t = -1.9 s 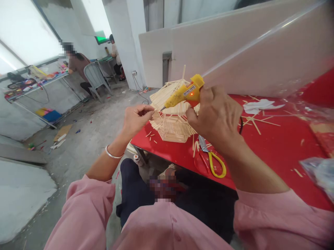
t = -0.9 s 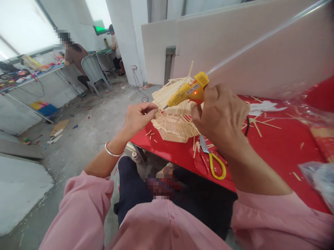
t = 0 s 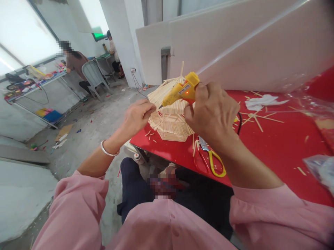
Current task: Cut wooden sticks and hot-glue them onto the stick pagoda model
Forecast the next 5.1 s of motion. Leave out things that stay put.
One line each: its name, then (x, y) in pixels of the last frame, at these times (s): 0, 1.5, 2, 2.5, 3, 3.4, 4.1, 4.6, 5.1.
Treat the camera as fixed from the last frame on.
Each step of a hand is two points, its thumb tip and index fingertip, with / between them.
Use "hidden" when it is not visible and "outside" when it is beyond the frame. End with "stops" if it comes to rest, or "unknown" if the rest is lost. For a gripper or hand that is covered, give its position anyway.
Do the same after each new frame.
yellow hot glue gun: (182, 90) (182, 90) (184, 89) (183, 90) (182, 91) (182, 91) (182, 91) (182, 91) (194, 86)
left hand: (149, 110)/(155, 115) (153, 109)/(156, 113) (154, 109)/(156, 112) (156, 109)/(156, 113) (156, 109)/(156, 113) (155, 109)/(156, 113) (155, 109)/(157, 113) (154, 110)/(157, 113) (143, 111)/(145, 108)
right hand: (189, 103)/(193, 85) (189, 104)/(192, 86) (190, 104)/(195, 86) (190, 104)/(196, 86) (189, 104)/(193, 88) (189, 104)/(195, 88) (188, 104)/(191, 90) (188, 105)/(192, 89) (196, 103)/(210, 83)

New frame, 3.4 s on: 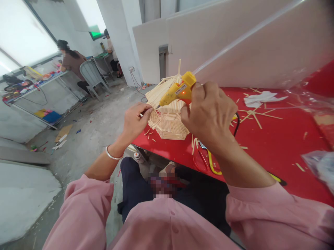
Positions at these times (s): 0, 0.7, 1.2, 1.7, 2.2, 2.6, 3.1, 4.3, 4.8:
yellow hot glue gun: (180, 90) (179, 89) (179, 89) (191, 84) (221, 110) (280, 131) (259, 145) (230, 132) (195, 128)
left hand: (153, 108)/(154, 112) (152, 108)/(154, 112) (152, 109)/(155, 112) (141, 110)/(143, 108) (165, 138)/(167, 134) (169, 151)/(179, 157) (181, 160)/(179, 158) (181, 167)/(181, 169) (182, 171)/(182, 176)
right hand: (186, 103)/(192, 86) (186, 103)/(189, 88) (186, 104)/(189, 87) (194, 102)/(207, 81) (223, 130)/(233, 128) (292, 150)/(292, 151) (245, 165)/(249, 158) (218, 141)/(226, 137) (201, 137)/(201, 126)

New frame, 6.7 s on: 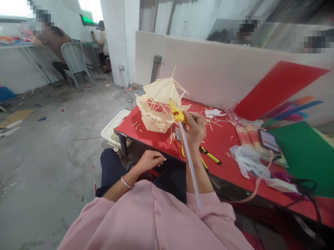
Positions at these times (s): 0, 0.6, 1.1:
yellow hot glue gun: (176, 112) (173, 119) (165, 115)
right hand: (183, 122)/(183, 112) (181, 125)/(178, 115) (176, 118)/(171, 110)

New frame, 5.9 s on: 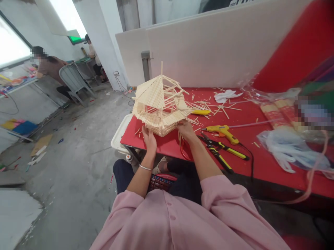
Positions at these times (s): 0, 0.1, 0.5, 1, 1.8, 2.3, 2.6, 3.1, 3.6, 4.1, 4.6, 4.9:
left hand: (150, 129)/(143, 124) (148, 128)/(142, 124) (145, 125)/(142, 121) (144, 125)/(143, 123) (135, 137)/(136, 134) (138, 137)/(137, 133) (136, 138)/(135, 133) (148, 141)/(140, 131) (143, 133)/(145, 132) (158, 143)/(156, 146) (158, 145)/(161, 148) (153, 142)/(156, 145)

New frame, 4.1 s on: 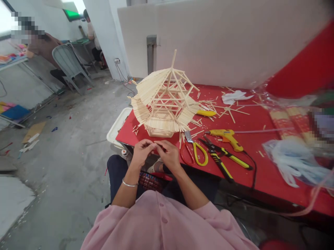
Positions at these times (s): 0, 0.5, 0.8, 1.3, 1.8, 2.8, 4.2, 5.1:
left hand: (157, 143)/(154, 145) (156, 146)/(160, 149) (152, 142)/(154, 145) (155, 136)/(143, 127) (150, 134)/(140, 121) (150, 134)/(150, 133) (154, 133)/(153, 142) (153, 136)/(154, 140)
right hand: (156, 144)/(153, 143) (160, 145)/(160, 146) (160, 146)/(159, 144) (168, 137)/(171, 129) (160, 141)/(163, 131) (164, 140)/(164, 131) (157, 141)/(155, 142) (161, 144)/(159, 136)

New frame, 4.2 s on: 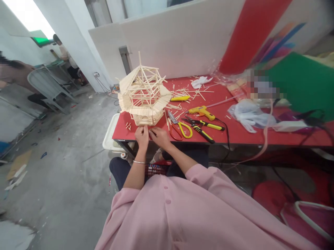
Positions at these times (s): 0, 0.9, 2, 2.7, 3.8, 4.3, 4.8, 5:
thin wooden stick: hidden hidden (197, 94) (171, 103) (168, 100) (176, 101) (167, 103) (150, 93)
left hand: (145, 125)/(146, 133) (145, 126)/(146, 130) (163, 128)/(162, 123) (162, 121)/(164, 122) (164, 124)/(166, 124) (181, 109)/(178, 113) (172, 109)/(170, 112) (153, 100)/(153, 105)
right hand: (149, 131)/(149, 134) (153, 132)/(150, 126) (199, 94)/(198, 93) (176, 107)/(174, 104) (173, 102)/(173, 102) (177, 104)/(176, 105) (175, 103)/(174, 104) (174, 98)/(173, 99)

